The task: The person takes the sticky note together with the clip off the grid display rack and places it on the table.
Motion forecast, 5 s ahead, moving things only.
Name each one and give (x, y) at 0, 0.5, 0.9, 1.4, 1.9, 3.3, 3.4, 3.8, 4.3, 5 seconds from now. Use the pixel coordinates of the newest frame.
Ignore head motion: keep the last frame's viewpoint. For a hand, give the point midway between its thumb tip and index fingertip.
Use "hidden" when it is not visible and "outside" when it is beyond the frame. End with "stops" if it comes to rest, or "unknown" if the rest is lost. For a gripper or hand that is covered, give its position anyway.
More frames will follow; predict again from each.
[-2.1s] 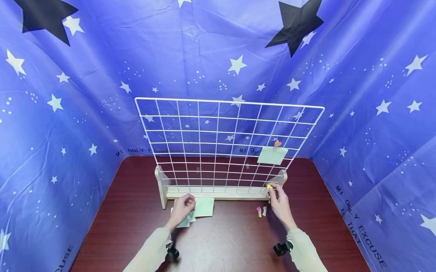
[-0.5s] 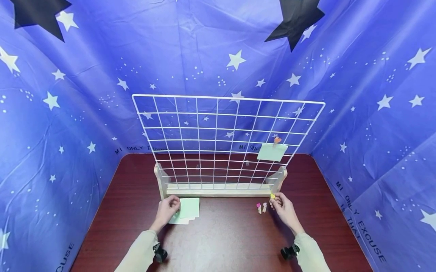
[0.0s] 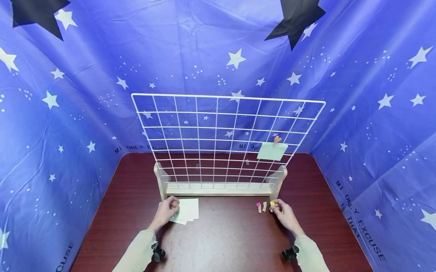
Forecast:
left hand: (179, 207) (178, 208) (179, 210) (181, 210) (192, 198) (210, 183) (210, 182) (212, 175) (224, 169) (251, 158)
right hand: (275, 206) (274, 208) (273, 208) (276, 203) (281, 189) (278, 157) (280, 154) (284, 143) stops

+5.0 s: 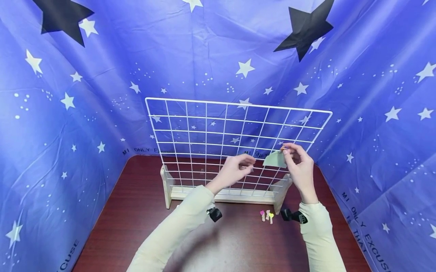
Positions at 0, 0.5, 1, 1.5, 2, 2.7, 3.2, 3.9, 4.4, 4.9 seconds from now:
light green sticky note: (276, 159) (276, 159) (277, 161) (277, 160) (277, 162) (269, 169) (264, 171) (251, 187) (247, 194) (240, 198)
orange heart clip: (283, 149) (283, 148) (283, 147) (283, 148) (285, 148) (287, 150) (290, 153) (282, 166) (281, 175) (280, 182)
left hand: (257, 165) (272, 157) (273, 155) (273, 155) (271, 157) (262, 162) (257, 165) (244, 181) (241, 188) (234, 192)
right hand: (289, 149) (288, 146) (288, 144) (287, 146) (291, 146) (295, 147) (299, 150) (290, 165) (288, 174) (285, 182)

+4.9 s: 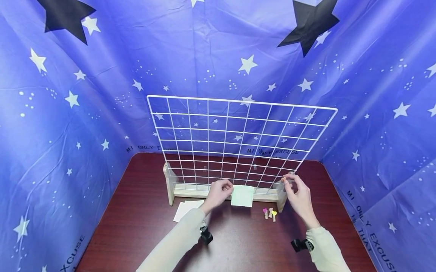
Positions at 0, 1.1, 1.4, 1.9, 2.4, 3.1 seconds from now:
light green sticky note: (243, 196) (224, 197) (218, 198) (210, 205) (203, 210) (198, 210)
orange heart clip: (283, 180) (282, 196) (282, 201) (281, 209) (279, 214) (280, 215)
left hand: (236, 190) (216, 194) (210, 195) (203, 202) (195, 206) (189, 207)
right hand: (288, 180) (288, 197) (286, 201) (285, 208) (284, 213) (286, 214)

